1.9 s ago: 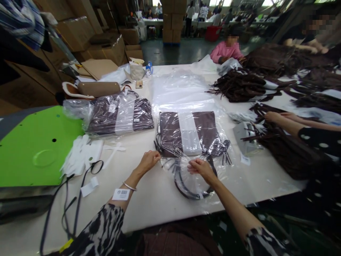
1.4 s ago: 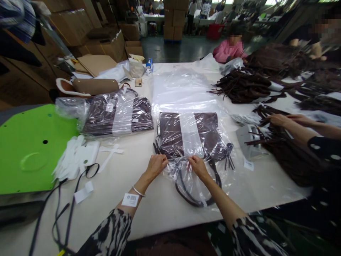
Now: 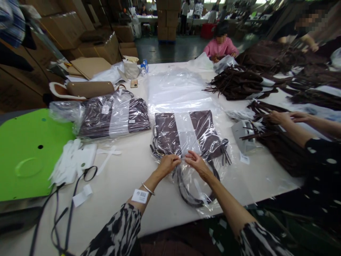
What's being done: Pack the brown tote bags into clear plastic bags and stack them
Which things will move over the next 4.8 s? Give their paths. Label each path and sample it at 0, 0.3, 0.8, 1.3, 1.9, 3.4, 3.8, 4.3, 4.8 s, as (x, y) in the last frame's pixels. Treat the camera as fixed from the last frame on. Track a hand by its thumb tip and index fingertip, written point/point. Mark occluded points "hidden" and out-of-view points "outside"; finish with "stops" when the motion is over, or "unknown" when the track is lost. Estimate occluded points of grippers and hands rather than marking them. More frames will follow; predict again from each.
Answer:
left hand: (180, 162)/(181, 164) (178, 166)/(178, 165) (159, 162)/(157, 165) (172, 158)/(171, 154) (179, 156)/(178, 153) stops
right hand: (187, 158)/(188, 152) (186, 161)/(187, 162) (186, 157)/(187, 160) (185, 155)/(185, 156) (198, 150)/(198, 150) unknown

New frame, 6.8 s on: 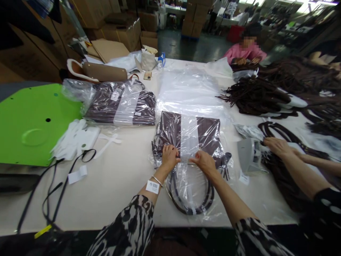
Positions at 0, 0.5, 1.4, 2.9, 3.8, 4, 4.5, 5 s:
brown tote bag in clear plastic bag: (189, 147) (189, 149) (196, 145) (194, 147) (192, 142) stops
left hand: (179, 160)/(177, 155) (172, 148)/(168, 143) (188, 145)/(190, 143) (169, 185)/(172, 181) (160, 169)/(158, 172) (166, 162)/(164, 160) (181, 146)/(181, 146) (180, 147)/(180, 146)
right hand: (189, 158)/(195, 156) (212, 152)/(219, 147) (211, 177)/(211, 178) (180, 173)/(181, 171) (185, 147)/(185, 149) (184, 149)/(185, 151) stops

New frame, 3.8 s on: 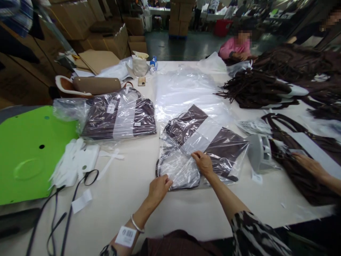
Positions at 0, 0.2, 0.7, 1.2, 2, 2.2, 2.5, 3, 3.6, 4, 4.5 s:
left hand: (170, 182)/(168, 185) (174, 173)/(172, 171) (187, 153)/(188, 152) (186, 154)/(186, 152) (186, 154)/(186, 153) (185, 152)/(186, 153) (185, 150)/(186, 152) stops
right hand: (192, 153)/(192, 155) (191, 155)/(192, 157) (191, 156)/(192, 158) (190, 155)/(192, 158) (191, 155)/(191, 157) (190, 155)/(191, 156) (204, 167)/(205, 163) (241, 184)/(240, 183) (274, 160)/(273, 163) (276, 174)/(278, 176) (265, 179)/(271, 185)

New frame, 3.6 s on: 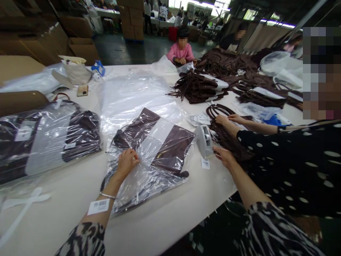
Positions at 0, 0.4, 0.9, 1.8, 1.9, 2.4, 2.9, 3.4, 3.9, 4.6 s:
left hand: (137, 160)/(137, 159) (137, 161)/(137, 160) (138, 163)/(138, 160) (138, 162)/(137, 160) (138, 162)/(137, 160) (138, 160)/(137, 160) (138, 160)/(137, 160) (138, 161)/(138, 160) (124, 161)/(125, 161) (115, 185)/(117, 184)
right hand: (213, 147)/(214, 149) (216, 158)/(218, 159) (205, 168)/(211, 171) (147, 163)/(153, 159) (148, 162)/(153, 159) (220, 149)/(221, 150) (218, 148)/(218, 150) (218, 170)/(221, 173) (138, 169)/(138, 170) (142, 162)/(141, 156)

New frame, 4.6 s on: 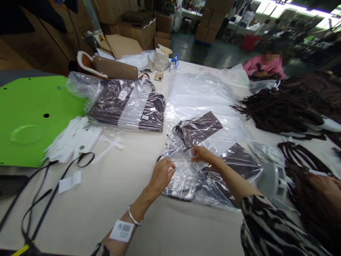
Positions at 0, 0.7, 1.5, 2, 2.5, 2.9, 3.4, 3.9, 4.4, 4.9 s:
brown tote bag in clear plastic bag: (207, 156) (210, 158) (209, 156) (209, 154) (209, 155) (211, 155) (212, 154) (215, 155) (209, 156) (209, 157)
left hand: (173, 169)/(175, 169) (192, 163)/(193, 159) (183, 161)/(186, 159) (190, 162)/(194, 163) (193, 157)/(192, 160) (195, 156)/(194, 159) (195, 157)/(196, 160) (182, 152)/(184, 150) (157, 165)/(154, 161) (171, 147)/(164, 140)
right hand: (193, 160)/(195, 155) (198, 169)/(192, 157) (199, 169)/(196, 156) (201, 168)/(196, 157) (206, 161)/(196, 156) (212, 158)/(202, 154) (198, 151)/(203, 140) (187, 145)/(192, 135) (189, 144)/(192, 137) (232, 147)/(233, 141)

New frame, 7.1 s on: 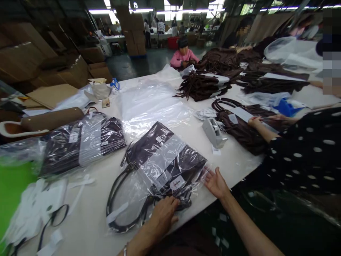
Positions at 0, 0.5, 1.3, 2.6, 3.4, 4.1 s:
brown tote bag in clear plastic bag: (159, 169) (160, 170) (158, 176) (154, 169) (155, 169) (157, 169)
left hand: (175, 220)/(180, 202) (169, 208)/(175, 195) (144, 198)/(152, 190) (192, 191)/(195, 176) (193, 186)/(197, 181) (200, 205)/(197, 187)
right hand: (214, 167)/(206, 167) (201, 157)/(204, 156) (215, 195)/(213, 186) (198, 181)/(197, 181) (198, 182)/(202, 178) (194, 179)/(200, 178)

